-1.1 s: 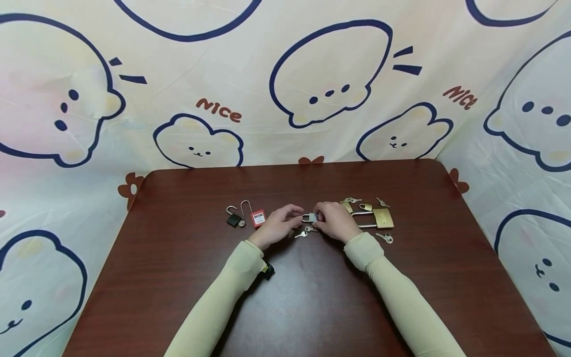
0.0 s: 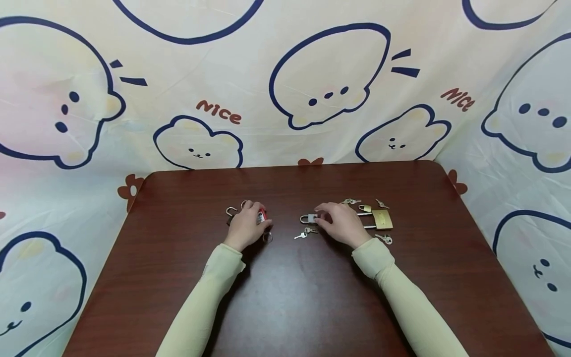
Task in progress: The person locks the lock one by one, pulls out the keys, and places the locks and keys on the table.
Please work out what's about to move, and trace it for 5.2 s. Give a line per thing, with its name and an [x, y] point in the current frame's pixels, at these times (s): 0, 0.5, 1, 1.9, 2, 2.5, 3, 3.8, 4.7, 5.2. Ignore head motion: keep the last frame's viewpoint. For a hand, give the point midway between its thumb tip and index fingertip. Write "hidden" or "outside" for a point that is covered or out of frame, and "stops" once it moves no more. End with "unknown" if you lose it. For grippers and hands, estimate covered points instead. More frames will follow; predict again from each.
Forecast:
red padlock with white label: [261, 215] [276, 208] [286, 218] [288, 222] [288, 222] [292, 227] [295, 229] [296, 226] [286, 211] [283, 204]
large silver key with ring: [267, 236] [273, 230] [279, 235] hidden hidden hidden hidden [289, 242] [282, 229] [284, 225]
left hand: [263, 215] [273, 209] [278, 213] [286, 223] [285, 224] [286, 226] [291, 233] [292, 222] [280, 202] [275, 197]
right hand: [310, 215] [304, 213] [297, 196] [302, 207] [301, 208] [297, 211] [296, 210] [294, 206] [291, 205] [282, 225]

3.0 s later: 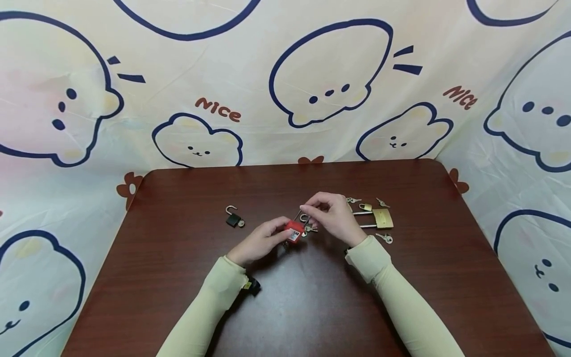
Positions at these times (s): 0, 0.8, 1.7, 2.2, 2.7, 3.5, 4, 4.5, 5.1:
red padlock with white label: [295, 229] [296, 226] [286, 211] [283, 204] [285, 205] [284, 208] [284, 208] [282, 205] [277, 199]
large silver key with ring: hidden [289, 242] [282, 229] [283, 224] [288, 227] [295, 226] stops
left hand: [291, 232] [292, 221] [280, 201] [275, 197] [272, 194] [271, 198] [271, 198] [269, 195] [261, 189]
right hand: [296, 209] [294, 205] [291, 204] [282, 224] [281, 225] [288, 223] [290, 221] [287, 221] [293, 224]

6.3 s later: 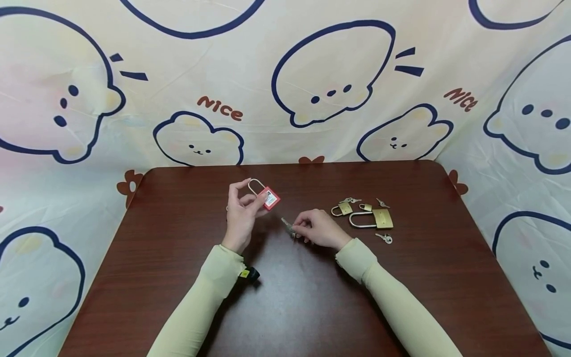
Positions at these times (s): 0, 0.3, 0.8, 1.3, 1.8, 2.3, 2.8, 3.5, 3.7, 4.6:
red padlock with white label: [269, 197] [268, 197] [279, 203] [288, 203] [290, 208] [287, 218] stops
large silver key with ring: [290, 228] [284, 235] stops
left hand: [253, 187] [254, 188] [262, 192] [267, 195] [270, 204] [275, 211] [274, 209] [250, 205] [235, 211] [246, 221]
right hand: [288, 231] [282, 235] [277, 211] [278, 210] [283, 213] [281, 220] [280, 223] [284, 218] stops

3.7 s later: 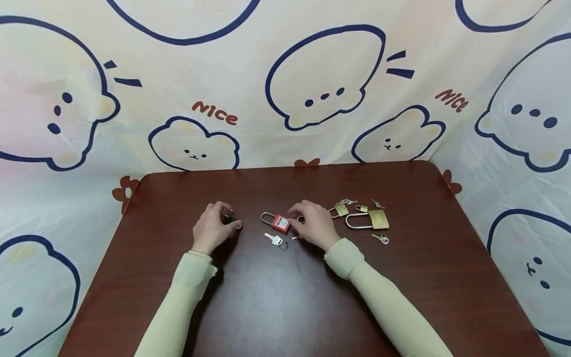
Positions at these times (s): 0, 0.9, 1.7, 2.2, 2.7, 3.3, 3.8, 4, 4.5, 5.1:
black padlock: [227, 219] [236, 224] [269, 217] [276, 218] [279, 219] [277, 220] [277, 225] [275, 227] [274, 226] [281, 227]
small round-headed key: hidden [247, 230] [278, 222] [286, 223] hidden hidden hidden hidden hidden hidden
left hand: [231, 215] [242, 224] [272, 214] [268, 210] [270, 215] [269, 214] [268, 222] [265, 221] [265, 217] [275, 218]
right hand: [283, 217] [282, 217] [269, 222] [275, 221] [278, 219] [278, 221] [276, 224] [274, 225] [271, 227] [278, 226]

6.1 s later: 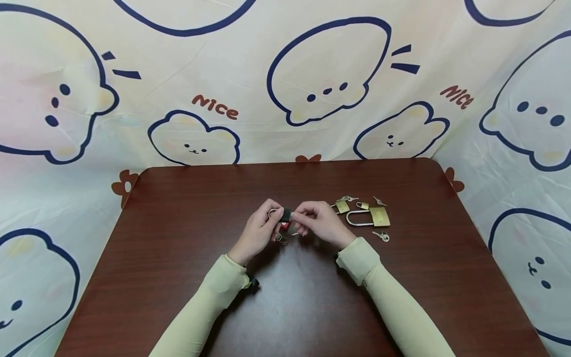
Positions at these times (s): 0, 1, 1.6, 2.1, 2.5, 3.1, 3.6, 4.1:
black padlock: [284, 214] [285, 214] [275, 212] [278, 212] [279, 211] [275, 209] [284, 205] [293, 195]
small round-headed key: [294, 216] [300, 214] [311, 198] [303, 200] [302, 200] hidden hidden hidden
left hand: [278, 213] [277, 212] [270, 211] [272, 211] [273, 211] [270, 208] [277, 205] [279, 195]
right hand: [287, 219] [299, 214] [306, 200] [299, 199] [299, 199] [276, 210] [280, 207] [289, 199]

